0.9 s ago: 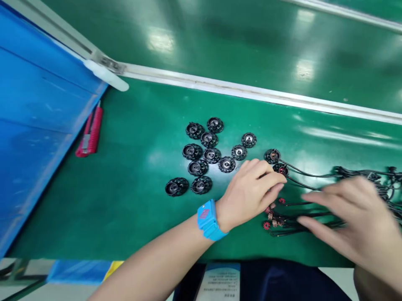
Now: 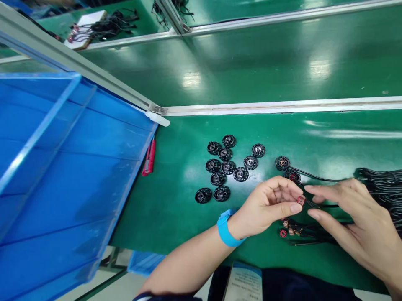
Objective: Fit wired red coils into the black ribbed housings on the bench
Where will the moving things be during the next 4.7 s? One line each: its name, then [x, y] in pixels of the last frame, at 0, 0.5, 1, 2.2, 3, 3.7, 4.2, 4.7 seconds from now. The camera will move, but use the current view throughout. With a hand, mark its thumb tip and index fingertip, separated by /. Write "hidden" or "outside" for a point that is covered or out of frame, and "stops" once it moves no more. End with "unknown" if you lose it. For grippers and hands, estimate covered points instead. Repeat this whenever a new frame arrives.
black ribbed housing: [251, 162] [251, 162] [251, 162] [251, 162] [251, 162] [251, 162] [251, 163] [281, 196]
red coil with black wire: [300, 201] [301, 204] [303, 205] [299, 209] [303, 208] outside hidden hidden
thin metal rod tool: hidden [346, 179] hidden [356, 179] [362, 178] [359, 179] [357, 179] hidden
left hand: [307, 211]/[297, 200] [307, 212]/[299, 202] [310, 209]/[298, 203] [301, 216]/[295, 206] [308, 215]/[300, 206] [251, 169]/[250, 157] [246, 171]/[249, 164] [278, 202]/[279, 192]
right hand: [315, 208]/[308, 193] [316, 208]/[311, 206] [310, 211]/[308, 197] [312, 210]/[309, 210] [319, 210]/[310, 207] outside outside unknown

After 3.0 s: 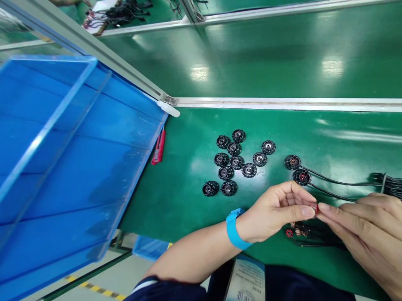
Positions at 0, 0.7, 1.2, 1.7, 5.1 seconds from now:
black ribbed housing: [259, 159] [259, 159] [260, 159] [288, 195] [302, 195]
red coil with black wire: [315, 208] outside hidden hidden [302, 193]
left hand: [322, 216]/[311, 207] [262, 165]/[260, 153] [255, 167]/[258, 161] [285, 200]/[288, 191] [304, 203]/[304, 196]
right hand: [330, 212]/[324, 208] outside outside unknown

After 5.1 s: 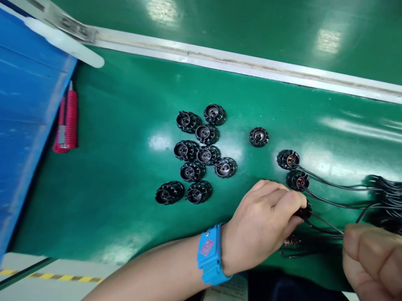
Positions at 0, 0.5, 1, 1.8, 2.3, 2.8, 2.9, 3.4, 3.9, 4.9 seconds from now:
black ribbed housing: [303, 210] [302, 209] [298, 184] stops
black ribbed housing: [259, 136] [259, 136] [259, 136] [259, 136] [259, 136] [259, 136] [259, 136] [259, 136] [259, 136] [289, 206]
red coil with black wire: [305, 210] [305, 210] [301, 186] stops
copper coil with black wire: hidden hidden [291, 233] [309, 244] [318, 237] [326, 257] [332, 263] [334, 265] outside [296, 215]
red coil with black wire: [279, 224] [279, 224] [279, 224] [289, 217] [280, 227] hidden hidden hidden [285, 241] [285, 241]
left hand: [301, 215]/[303, 209] [300, 217]/[305, 208] [308, 207]/[301, 204] [299, 247]/[308, 231] [292, 247]/[304, 232] [329, 280]/[312, 244] [335, 281]/[313, 247] [329, 271]/[318, 260] [267, 170]/[267, 138] [283, 216]/[303, 199]

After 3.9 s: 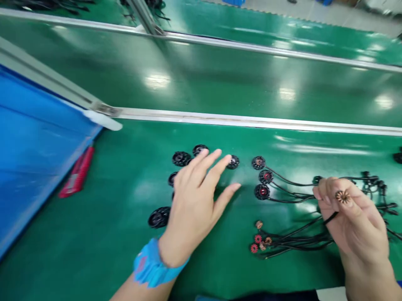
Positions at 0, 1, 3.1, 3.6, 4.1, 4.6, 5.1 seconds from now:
black ribbed housing: [232, 161] [264, 214] [269, 217] [269, 216] [266, 196] stops
copper coil with black wire: [342, 197] [265, 213] [269, 216] [269, 216] [266, 195] stops
red coil with black wire: [258, 238] [258, 238] [258, 238] [258, 238] [258, 238] [271, 237] [271, 227]
left hand: [236, 182]/[232, 160] [259, 223]/[270, 204] [266, 226]/[267, 212] [268, 223]/[268, 210] [267, 211]/[263, 213] [269, 229]/[273, 224] [274, 245]/[265, 228]
right hand: [342, 200]/[334, 201] [279, 218]/[269, 211] unknown

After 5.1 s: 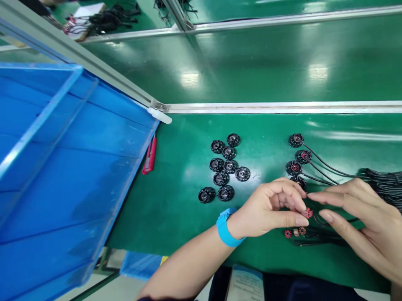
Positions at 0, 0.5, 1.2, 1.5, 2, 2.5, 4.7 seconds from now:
black ribbed housing: [243, 174] [243, 174] [243, 174] [243, 174] [244, 172] [287, 197] [296, 205]
red coil with black wire: [308, 213] [306, 208] [307, 208] [323, 206] outside [308, 204] [299, 205]
thin metal rod tool: hidden hidden [367, 179] [371, 179] [379, 180] [388, 180] [321, 211]
left hand: [313, 231]/[301, 214] [312, 221]/[297, 207] [314, 216]/[301, 206] [306, 212]/[294, 195] [243, 178]/[245, 170] [289, 210]/[292, 194] [298, 216]/[304, 202]
right hand: [325, 215]/[313, 201] [316, 226]/[315, 200] [323, 214]/[315, 208] [331, 213]/[327, 209] outside [325, 211]/[321, 208] [348, 249]/[342, 239]

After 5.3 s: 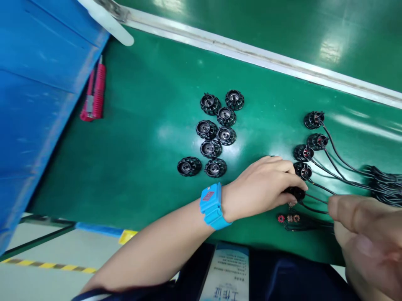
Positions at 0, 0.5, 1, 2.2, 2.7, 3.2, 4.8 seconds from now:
black ribbed housing: [296, 193] [299, 168] stops
red coil with black wire: [299, 194] [301, 168] stops
copper coil with black wire: [291, 204] [293, 203] [317, 204] [337, 220] [335, 222] [338, 216] [345, 211]
thin metal rod tool: hidden hidden hidden [393, 196] [391, 195] outside hidden
left hand: [294, 203]/[303, 191] [290, 196]/[299, 197] [313, 212]/[318, 203] [343, 231]/[319, 210] [340, 232]/[319, 212] [343, 226]/[320, 206] [274, 198]/[291, 177]

